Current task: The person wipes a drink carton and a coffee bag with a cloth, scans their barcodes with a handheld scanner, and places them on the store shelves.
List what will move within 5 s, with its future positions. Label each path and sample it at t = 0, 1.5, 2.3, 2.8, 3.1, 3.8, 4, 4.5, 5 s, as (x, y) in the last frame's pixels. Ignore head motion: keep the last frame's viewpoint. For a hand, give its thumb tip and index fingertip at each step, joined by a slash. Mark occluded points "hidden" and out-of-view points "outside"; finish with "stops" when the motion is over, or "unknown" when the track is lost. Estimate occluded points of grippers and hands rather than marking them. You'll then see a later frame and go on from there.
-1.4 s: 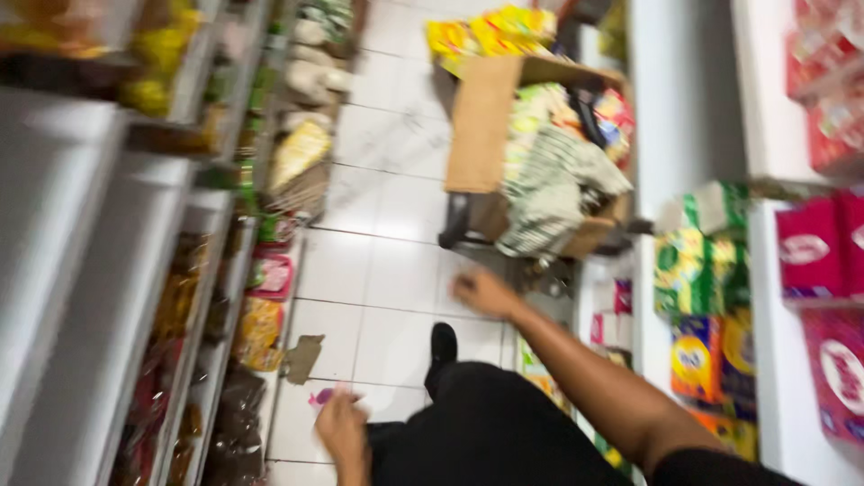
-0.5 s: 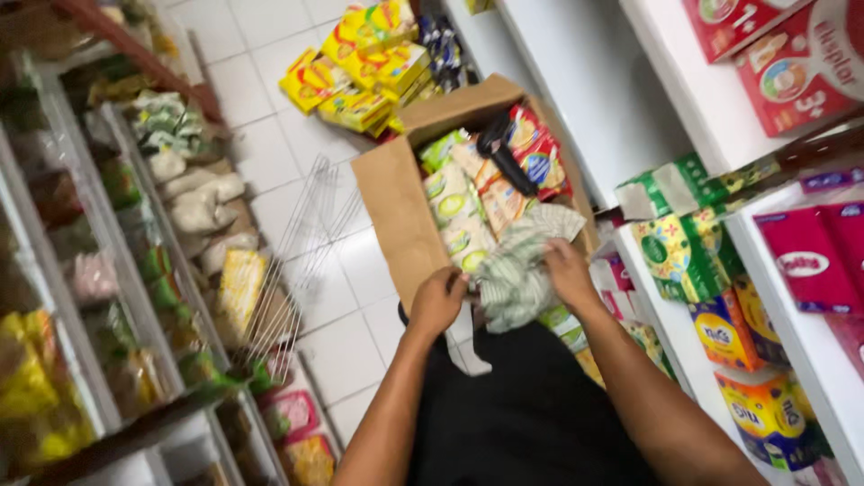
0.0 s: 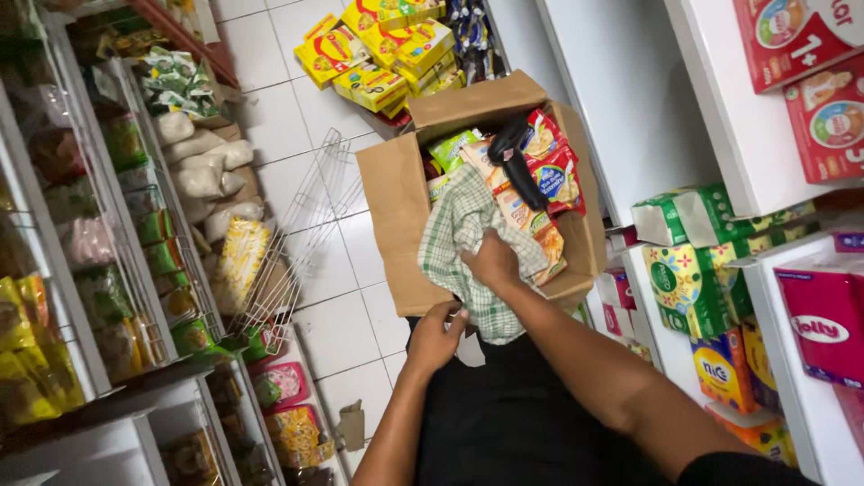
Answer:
green and white checked cloth: (466, 250) (567, 304) (549, 240) (530, 227) (566, 291) (571, 253) (536, 255) (566, 280) (576, 290)
cream and green Bonteh sachet strip: (441, 189) (462, 257) (532, 353) (528, 332) (423, 196) (442, 184) (469, 145) (504, 206) (475, 211)
left hand: (467, 312)/(459, 310) (477, 270)/(492, 255) (493, 243)/(508, 230) (492, 224)/(516, 204) (403, 197)/(433, 160) (467, 199)/(491, 179) (505, 205)/(525, 185) (487, 212)/(499, 216) (516, 284)/(507, 236)
right hand: (462, 255)/(486, 232) (563, 298)/(569, 285) (536, 254)/(537, 224) (524, 241)/(525, 189) (601, 256)/(580, 236) (590, 235)/(577, 218) (538, 274)/(531, 232) (556, 248)/(545, 224) (569, 261)/(552, 241)

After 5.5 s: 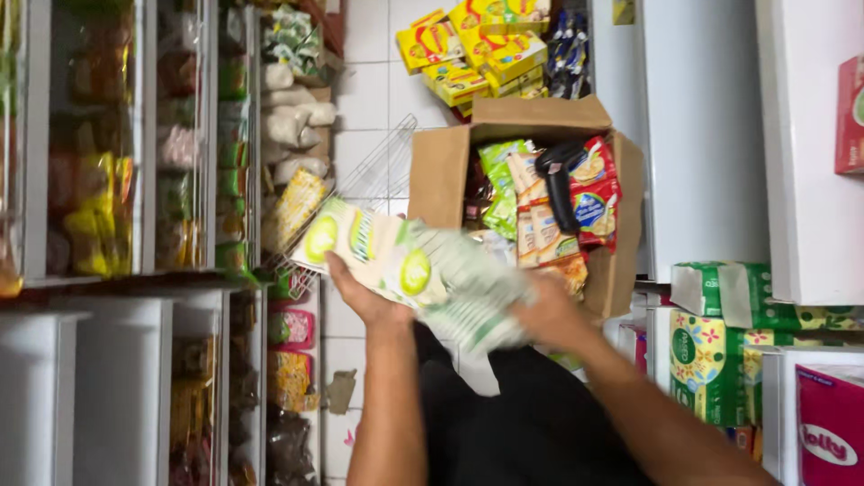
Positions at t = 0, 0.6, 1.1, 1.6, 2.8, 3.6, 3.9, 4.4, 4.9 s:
green and white checked cloth: (475, 290) (392, 318) (253, 411) (41, 425) (270, 330) (267, 408) (216, 357) (279, 359) (273, 440)
cream and green Bonteh sachet strip: (378, 250) (322, 302) (280, 415) (231, 427) (193, 410) (92, 453) (170, 376) (214, 412) (153, 410)
left hand: (329, 255)/(372, 213) (326, 352)/(308, 304) (259, 430)/(289, 403) (206, 414)/(214, 385) (188, 479)/(220, 371) outside/(80, 403) (154, 410)/(222, 331) (210, 435)/(245, 371) (31, 438)/(110, 382)
right hand: (505, 294)/(505, 261) (394, 309)/(384, 273) (243, 406)/(187, 379) (108, 424)/(43, 401) (258, 367)/(255, 330) (257, 398)/(238, 379) (239, 421)/(213, 404) (228, 310)/(239, 282) (226, 432)/(229, 396)

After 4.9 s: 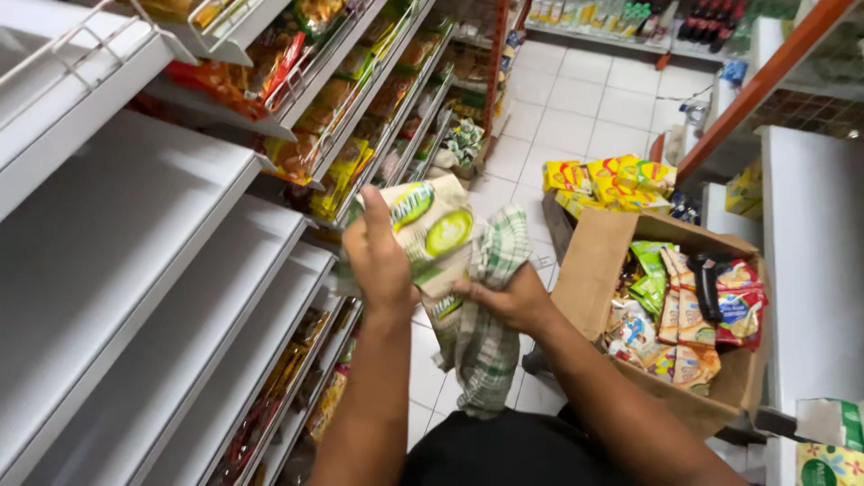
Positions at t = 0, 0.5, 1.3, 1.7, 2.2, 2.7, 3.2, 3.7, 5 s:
green and white checked cloth: (491, 308) (450, 196) (479, 276) (490, 213) (476, 276) (517, 243) (511, 265) (486, 279) (454, 305)
cream and green Bonteh sachet strip: (429, 236) (423, 245) (412, 260) (438, 259) (412, 222) (392, 281) (377, 270) (399, 262) (417, 280)
left hand: (369, 205)/(401, 209) (368, 238)/(418, 211) (408, 279)/(432, 228) (399, 265)/(432, 217) (379, 241)/(421, 210) (326, 267)/(377, 225) (297, 261)/(369, 208) (329, 242)/(411, 210) (387, 260)/(421, 230)
right hand: (463, 282)/(467, 261) (434, 273)/(434, 253) (444, 254)/(457, 218) (459, 183)/(467, 162) (470, 268)/(466, 252) (541, 225)/(539, 213) (528, 262)/(515, 251) (495, 263)/(482, 251) (444, 338)/(455, 289)

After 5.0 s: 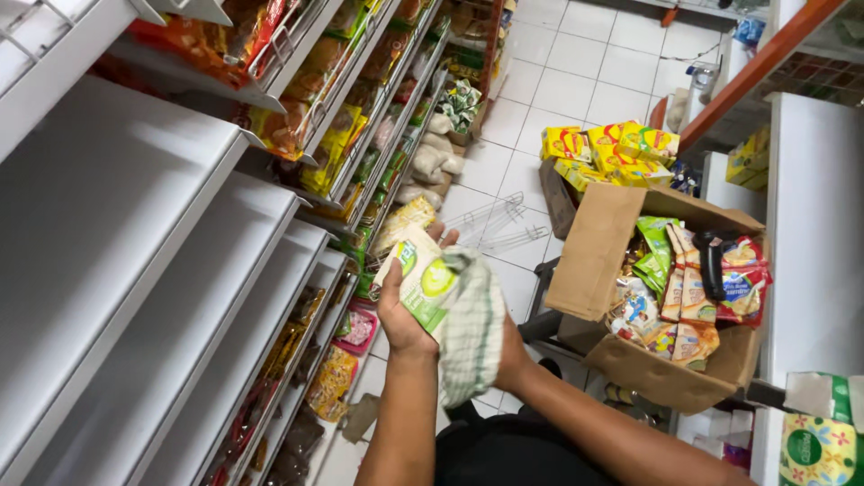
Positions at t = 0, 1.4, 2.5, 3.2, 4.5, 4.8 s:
green and white checked cloth: (473, 324) (658, 278) (684, 292) stops
cream and green Bonteh sachet strip: (424, 281) (568, 265) (519, 320) (524, 303) (458, 322) (480, 325)
black handheld barcode scanner: (710, 262) (710, 262) (753, 225) (596, 283) (540, 316) (546, 315)
left hand: (392, 260)/(429, 225) (556, 237)/(567, 223) (470, 293)/(498, 266) (460, 264)/(516, 235) (382, 284)/(426, 256) (406, 303)/(460, 278)
right hand: (450, 339)/(463, 288) (622, 299)/(605, 286) (755, 215)/(756, 216) (599, 294)/(556, 258) (569, 350)/(518, 320) (576, 350)/(530, 327)

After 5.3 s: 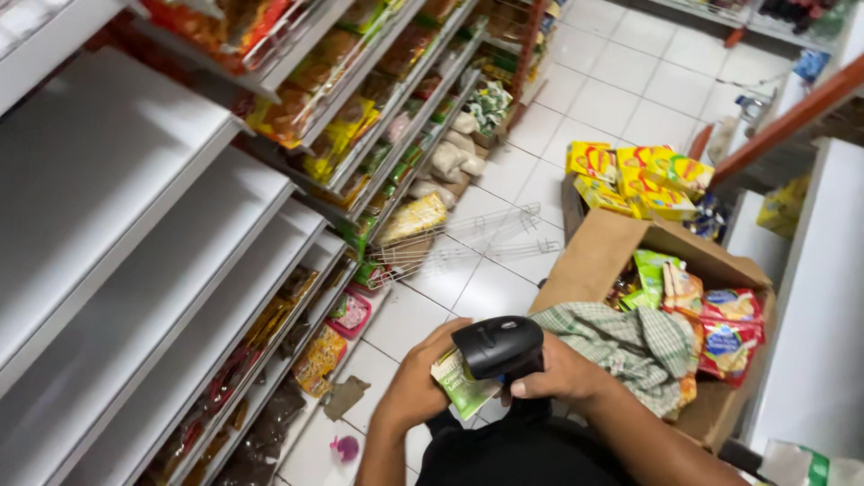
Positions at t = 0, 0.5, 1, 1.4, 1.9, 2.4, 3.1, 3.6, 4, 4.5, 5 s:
green and white checked cloth: (628, 348) (628, 348) (612, 314) (630, 308) (447, 333) (375, 385) (391, 309) (388, 349) (350, 330) (326, 306) (356, 326)
cream and green Bonteh sachet strip: (462, 381) (459, 309) (478, 296) (466, 295) (406, 298) (370, 283) (418, 272) (409, 259) (385, 269) (356, 281) (355, 270)
black handheld barcode scanner: (502, 351) (668, 280) (705, 291) stops
left hand: (458, 381)/(460, 331) (448, 310)/(458, 306) (466, 296)/(475, 284) (462, 295)/(467, 284) (420, 310)/(455, 292) (330, 280)/(368, 260) (393, 280)/(434, 271) (375, 246)/(411, 237) (377, 276)/(411, 271) (367, 313)/(391, 279) (340, 290)/(371, 267)
right hand: (518, 389)/(484, 346) (653, 302)/(664, 290) (592, 338)/(600, 311) (622, 293)/(617, 281) (440, 305)/(439, 280) (415, 344)/(405, 303) (468, 288)/(491, 256) (446, 324)/(442, 290) (425, 315)/(417, 281) (434, 268)/(431, 244) (412, 338)/(411, 303)

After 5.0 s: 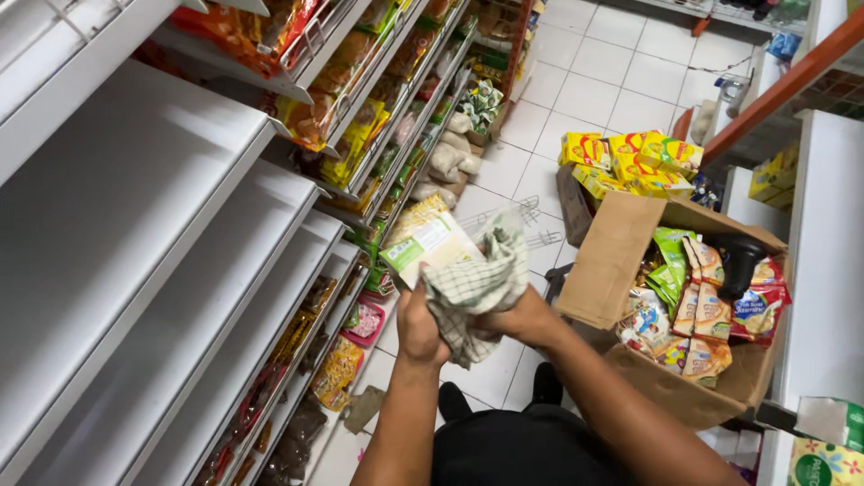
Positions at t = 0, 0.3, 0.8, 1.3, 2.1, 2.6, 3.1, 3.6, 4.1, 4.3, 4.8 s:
green and white checked cloth: (479, 283) (471, 264) (468, 298) (509, 262) (542, 246) (488, 307) (530, 253) (472, 278) (504, 308) (487, 328) (687, 266)
cream and green Bonteh sachet strip: (429, 250) (433, 287) (483, 371) (452, 284) (469, 291) (439, 274) (444, 297) (436, 263) (440, 277) (436, 282) (466, 266)
left hand: (419, 269)/(442, 247) (437, 297)/(460, 275) (433, 297)/(443, 285) (459, 312)/(470, 310) (468, 305)/(480, 292) (408, 266)/(434, 250) (411, 276)/(436, 264) (418, 273)/(450, 261) (404, 261)/(435, 249) (403, 260)/(436, 248) (433, 253)/(458, 235)
right hand: (481, 316)/(474, 284) (477, 278)/(473, 253) (481, 303)/(475, 282) (518, 250)/(503, 240) (533, 251)/(521, 240) (488, 306)/(480, 283) (515, 256)/(502, 248) (476, 287)/(473, 265) (498, 314)/(492, 287) (485, 336)/(485, 301) (690, 270)/(686, 257)

